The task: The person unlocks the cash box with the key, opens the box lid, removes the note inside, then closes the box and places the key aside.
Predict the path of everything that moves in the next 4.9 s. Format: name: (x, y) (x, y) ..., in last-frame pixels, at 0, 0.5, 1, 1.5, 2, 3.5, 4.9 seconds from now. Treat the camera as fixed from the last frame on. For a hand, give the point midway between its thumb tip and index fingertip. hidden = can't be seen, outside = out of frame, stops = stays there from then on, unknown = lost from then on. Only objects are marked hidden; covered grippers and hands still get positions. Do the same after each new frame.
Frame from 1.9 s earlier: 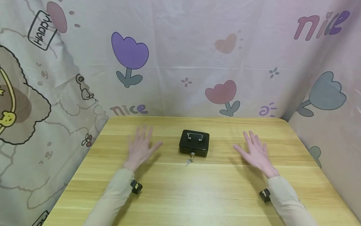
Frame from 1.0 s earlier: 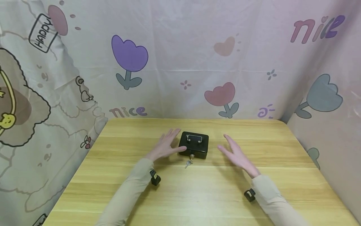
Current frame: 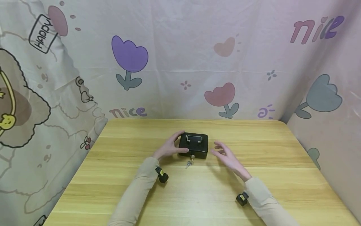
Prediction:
small silver keys: (191, 162) (191, 162) (199, 158) (201, 157) (201, 157) (197, 163) (197, 163)
right hand: (210, 148) (208, 154) (201, 157) (200, 157) (201, 156) (208, 147) (206, 144)

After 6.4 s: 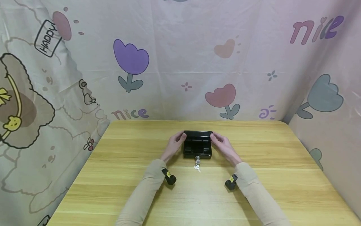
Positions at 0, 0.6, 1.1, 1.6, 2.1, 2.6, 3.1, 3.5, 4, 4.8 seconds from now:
left hand: (182, 132) (182, 131) (179, 131) (179, 132) (181, 136) (186, 144) stops
right hand: (209, 134) (210, 131) (209, 131) (209, 131) (208, 135) (200, 142) (195, 146) (193, 148) (193, 148) (194, 146)

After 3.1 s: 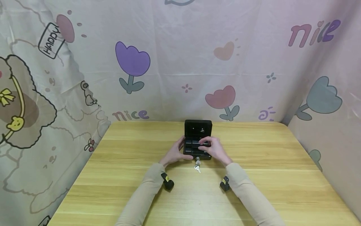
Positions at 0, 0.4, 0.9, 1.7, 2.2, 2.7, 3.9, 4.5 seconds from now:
black coin tray: (197, 148) (197, 148) (197, 148) (197, 145) (207, 142) (218, 142) (227, 142) (228, 142)
right hand: (195, 147) (193, 149) (193, 149) (195, 147) (205, 144) (217, 144) (226, 144) (226, 144)

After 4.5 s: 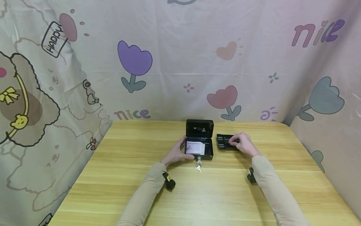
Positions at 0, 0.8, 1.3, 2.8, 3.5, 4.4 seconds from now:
right hand: (228, 144) (222, 142) (212, 144) (197, 149) (195, 146) (199, 143)

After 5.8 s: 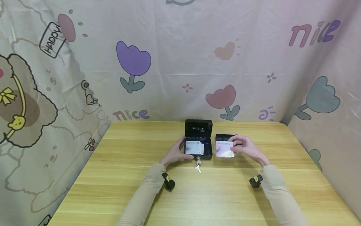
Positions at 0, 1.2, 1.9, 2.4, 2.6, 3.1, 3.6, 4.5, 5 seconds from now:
purple folded banknote: (225, 149) (228, 160) stops
right hand: (227, 147) (230, 159) (232, 158) (232, 151) (228, 150) (214, 146) (200, 145) (192, 146) (191, 146)

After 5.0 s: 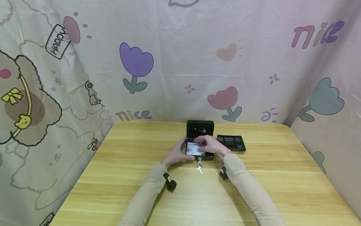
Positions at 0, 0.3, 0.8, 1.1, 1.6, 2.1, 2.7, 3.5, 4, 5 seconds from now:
pale blue folded banknote: (195, 149) (195, 149) (195, 149) (195, 148) (195, 149) (196, 148) (199, 143) (220, 147) (241, 155) (250, 161)
right hand: (193, 147) (192, 146) (192, 145) (192, 145) (192, 147) (193, 144) (197, 137) (216, 141) (236, 149) (245, 155)

